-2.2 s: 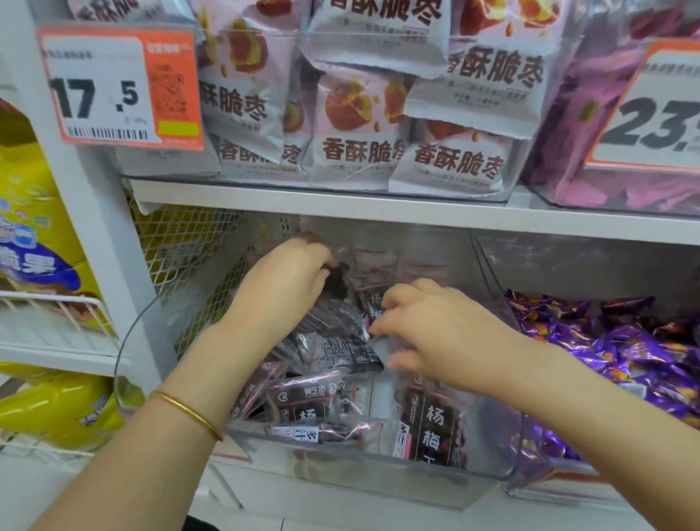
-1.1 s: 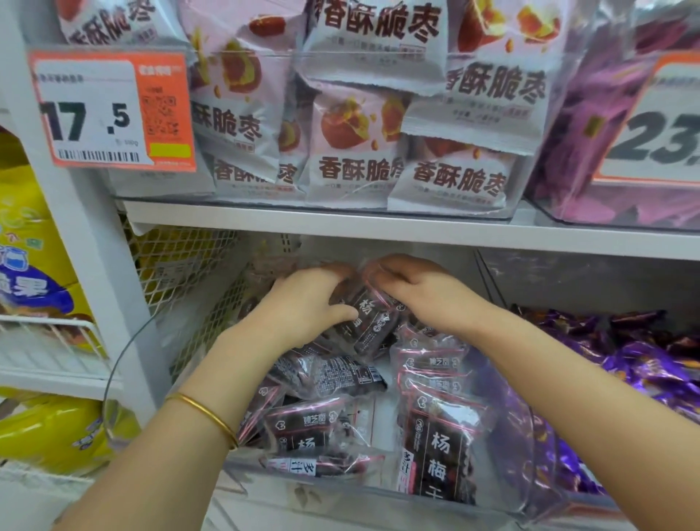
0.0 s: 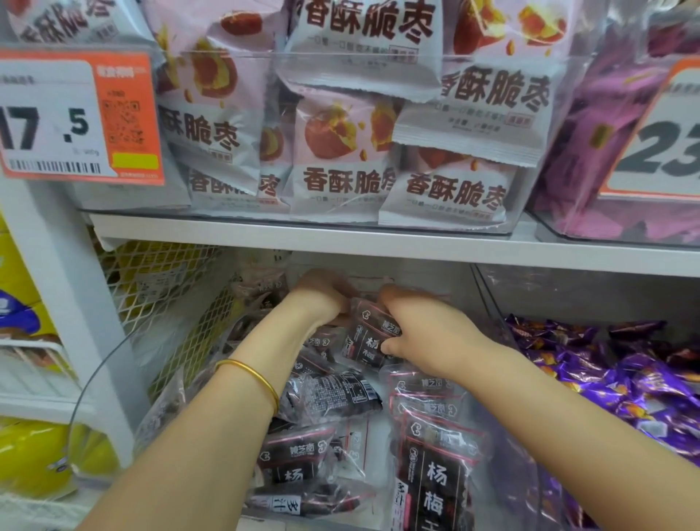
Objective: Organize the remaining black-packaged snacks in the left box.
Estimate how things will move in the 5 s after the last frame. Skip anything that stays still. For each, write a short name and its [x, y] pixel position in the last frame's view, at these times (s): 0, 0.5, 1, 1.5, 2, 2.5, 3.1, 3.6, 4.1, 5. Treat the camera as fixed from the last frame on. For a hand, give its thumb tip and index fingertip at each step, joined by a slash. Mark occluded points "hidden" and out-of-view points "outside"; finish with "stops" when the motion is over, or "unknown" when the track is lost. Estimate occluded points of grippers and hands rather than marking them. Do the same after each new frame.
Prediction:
black dried bayberry packet: [370, 334] [368, 338] [363, 338] [357, 354] [378, 350] hidden hidden hidden hidden hidden
black dried bayberry packet: [324, 346] [321, 332] [318, 345] [319, 344] [344, 341] [354, 342] [358, 328] hidden hidden hidden
black dried bayberry packet: [341, 394] [341, 394] [341, 394] [341, 394] [341, 394] [350, 397] [336, 378] [337, 385] [352, 381] [348, 399]
left hand: [352, 308]/[361, 298] [328, 290]/[346, 272] [313, 325]/[316, 312] [313, 315]/[316, 315] [335, 378]/[330, 356] [336, 424]/[338, 365] [337, 331]/[318, 332] [335, 355]/[322, 339] [345, 352]/[348, 333] [303, 449]/[301, 427]
right hand: [379, 336]/[382, 308] [364, 336]/[373, 308] [364, 331]/[360, 283] [328, 336]/[331, 326] [363, 306]/[358, 304] [353, 324]/[363, 316] [357, 342]/[364, 306] [336, 357]/[341, 349] [335, 355]/[343, 324] [332, 350]/[317, 332]

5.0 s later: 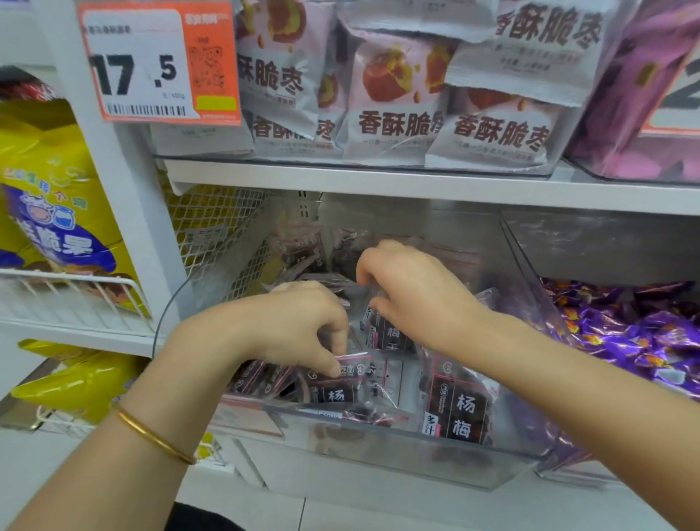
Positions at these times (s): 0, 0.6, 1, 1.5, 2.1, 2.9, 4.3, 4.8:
black dried bayberry packet: [388, 331] [393, 312] [393, 312] [393, 312] [393, 312] hidden hidden hidden
black dried bayberry packet: [335, 385] [328, 387] [327, 387] [333, 388] [333, 388] [341, 390] [380, 389] [380, 389]
black dried bayberry packet: hidden [372, 380] [373, 370] [377, 378] [379, 383] [381, 328] [383, 324] [372, 316]
left hand: [347, 373]/[344, 357] [337, 380]/[333, 371] [336, 375]/[335, 368] [345, 378]/[345, 369] [346, 381]/[347, 373] [355, 380]/[359, 371] [364, 342]/[363, 328] [345, 412]/[360, 400]
right hand: [372, 291]/[358, 275] [391, 383]/[387, 362] [391, 349]/[388, 352] [376, 380]/[390, 353] [383, 380]/[393, 369] [363, 300]/[412, 283] [384, 305]/[397, 290] [397, 320]/[374, 316]

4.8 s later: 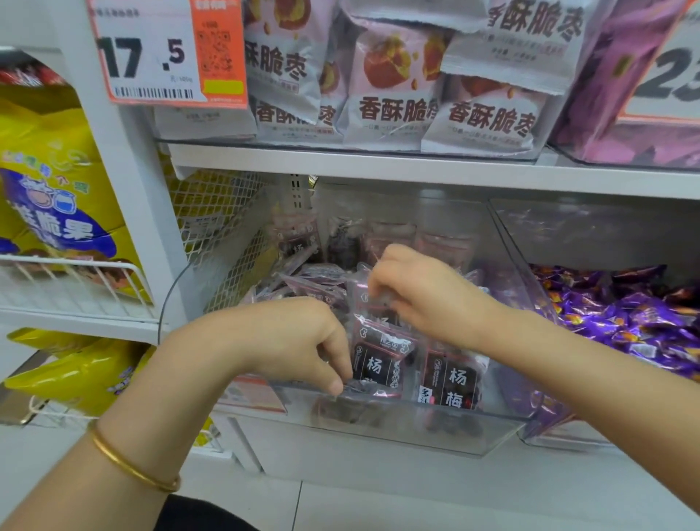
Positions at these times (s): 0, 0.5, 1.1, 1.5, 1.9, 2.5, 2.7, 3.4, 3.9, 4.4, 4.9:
black dried bayberry packet: [380, 356] [400, 350] hidden hidden hidden hidden hidden hidden hidden hidden hidden
black dried bayberry packet: [355, 389] [375, 392] [372, 353] [382, 360] [388, 370] [396, 370] stops
left hand: [347, 385]/[359, 375] [399, 383]/[404, 379] [351, 298]/[370, 304] [352, 297]/[364, 304] [289, 257]/[313, 257] [284, 252]/[289, 232] [303, 260]/[306, 237] [302, 263]/[302, 239] [246, 228]/[253, 241] [260, 218]/[287, 210] [291, 246]/[298, 244]
right hand: [393, 301]/[372, 297] [381, 333]/[397, 304] [390, 316]/[378, 292] [375, 356]/[392, 318] [349, 364]/[343, 299] [333, 295]/[333, 279] [332, 268]/[325, 250] [336, 240]/[347, 239] [337, 235]/[338, 234] [345, 216]/[344, 205] [341, 223]/[344, 208]

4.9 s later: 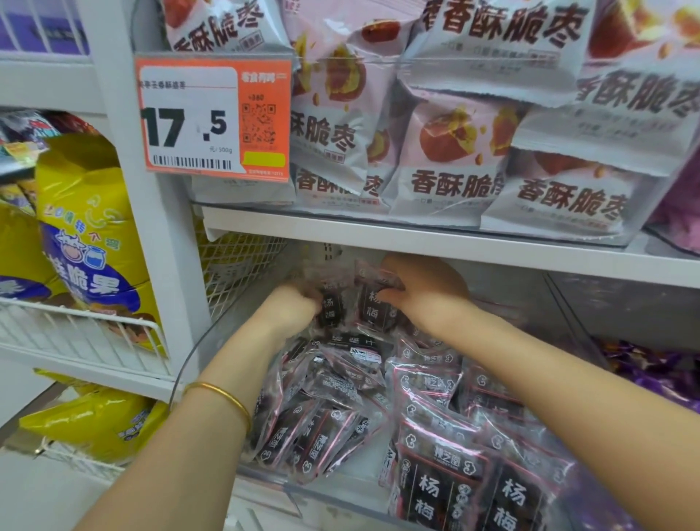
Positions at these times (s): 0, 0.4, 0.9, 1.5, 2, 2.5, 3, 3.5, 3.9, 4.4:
black dried bayberry packet: [375, 304] [375, 310] [377, 302] [372, 332] hidden hidden hidden hidden hidden hidden
black dried bayberry packet: [357, 348] [358, 349] [343, 339] [333, 318] [367, 328] [371, 336] hidden hidden hidden hidden
black dried bayberry packet: [348, 369] [348, 369] [348, 369] [348, 369] [348, 369] [358, 373] [358, 353] [356, 348] hidden hidden
black dried bayberry packet: [335, 385] [335, 385] [335, 385] [335, 385] [335, 385] [335, 385] [335, 385] [338, 376] [345, 375] [349, 368]
left hand: [320, 302]/[327, 300] [337, 334]/[326, 318] [336, 315]/[322, 315] [325, 291]/[335, 276] [370, 305]/[353, 276] [351, 372]/[358, 356] [353, 345]/[337, 298] [329, 363]/[331, 349] [303, 312]/[304, 298] [325, 326]/[316, 323]
right hand: [375, 285]/[379, 266] [374, 292]/[380, 275] [381, 284]/[388, 270] [382, 305]/[384, 277] [376, 293]/[365, 280] [373, 311]/[370, 284] [365, 326]/[377, 313] [378, 319]/[357, 314] [328, 367]/[342, 344] [342, 352]/[355, 350]

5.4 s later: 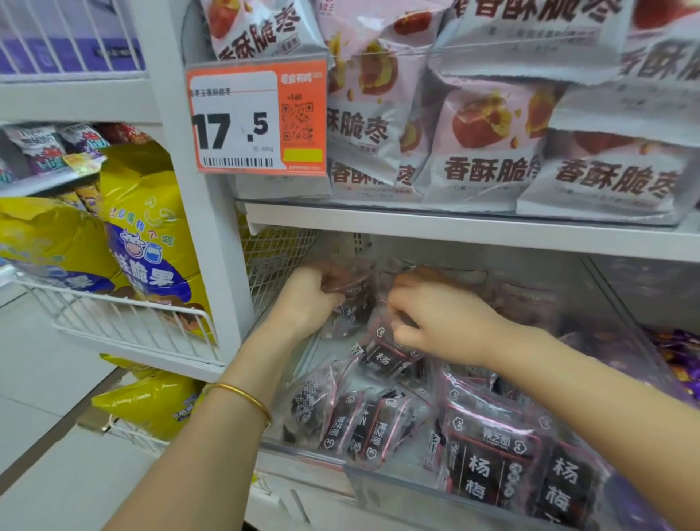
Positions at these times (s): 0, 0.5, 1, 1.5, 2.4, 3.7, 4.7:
black dried bayberry packet: [387, 348] [363, 344] [335, 318] hidden hidden hidden hidden
black dried bayberry packet: [312, 400] [312, 400] [301, 414] [329, 366] [346, 346] [383, 344] [394, 365]
black dried bayberry packet: hidden hidden hidden [303, 394] [294, 346] [336, 352] [336, 328]
black dried bayberry packet: [381, 427] [381, 427] [381, 427] [381, 427] [381, 427] [381, 427] [370, 443]
left hand: [341, 293]/[346, 275] [336, 278]/[353, 265] [358, 387]/[343, 367] [334, 317]/[318, 332] [281, 306]/[314, 258] [322, 314]/[334, 304] [369, 426]/[377, 406]
right hand: [388, 322]/[398, 321] [362, 342]/[386, 321] [332, 309]/[346, 285] [359, 339]/[342, 334] [349, 315]/[371, 319] [389, 302]/[386, 308] [387, 350]/[367, 347]

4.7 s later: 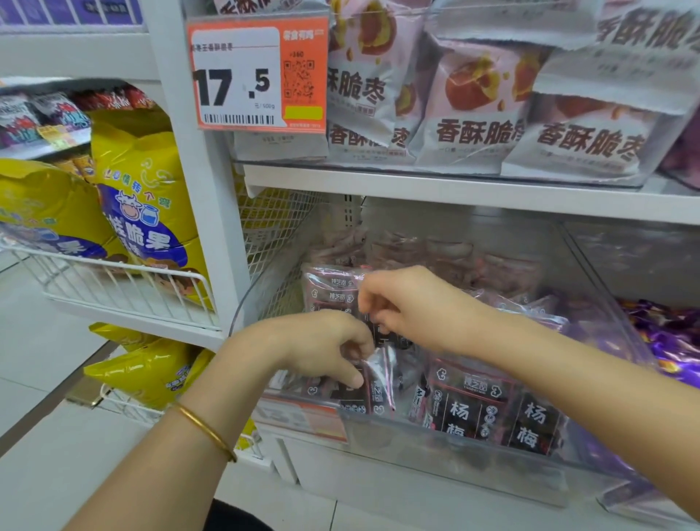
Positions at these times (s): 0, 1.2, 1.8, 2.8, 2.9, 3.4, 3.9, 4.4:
black dried bayberry packet: [385, 324] [380, 298] stops
black dried bayberry packet: [312, 384] [312, 356] [316, 369] [300, 337] [300, 337] hidden hidden hidden
black dried bayberry packet: [364, 383] [377, 382] [378, 359] [313, 371] [315, 371] [318, 363] [305, 355] [306, 359]
left hand: [361, 380]/[369, 362] [311, 312]/[310, 285] [322, 365]/[322, 320] [293, 307]/[313, 288] [301, 323]/[314, 297] [304, 368]/[311, 323] [274, 325]/[282, 305] [240, 521]/[239, 515]
right hand: [378, 310]/[360, 308] [396, 395]/[374, 356] [383, 384]/[382, 346] [317, 389]/[339, 305] [307, 364]/[323, 292] [315, 361]/[340, 331] [306, 381]/[334, 383] outside/[293, 530]

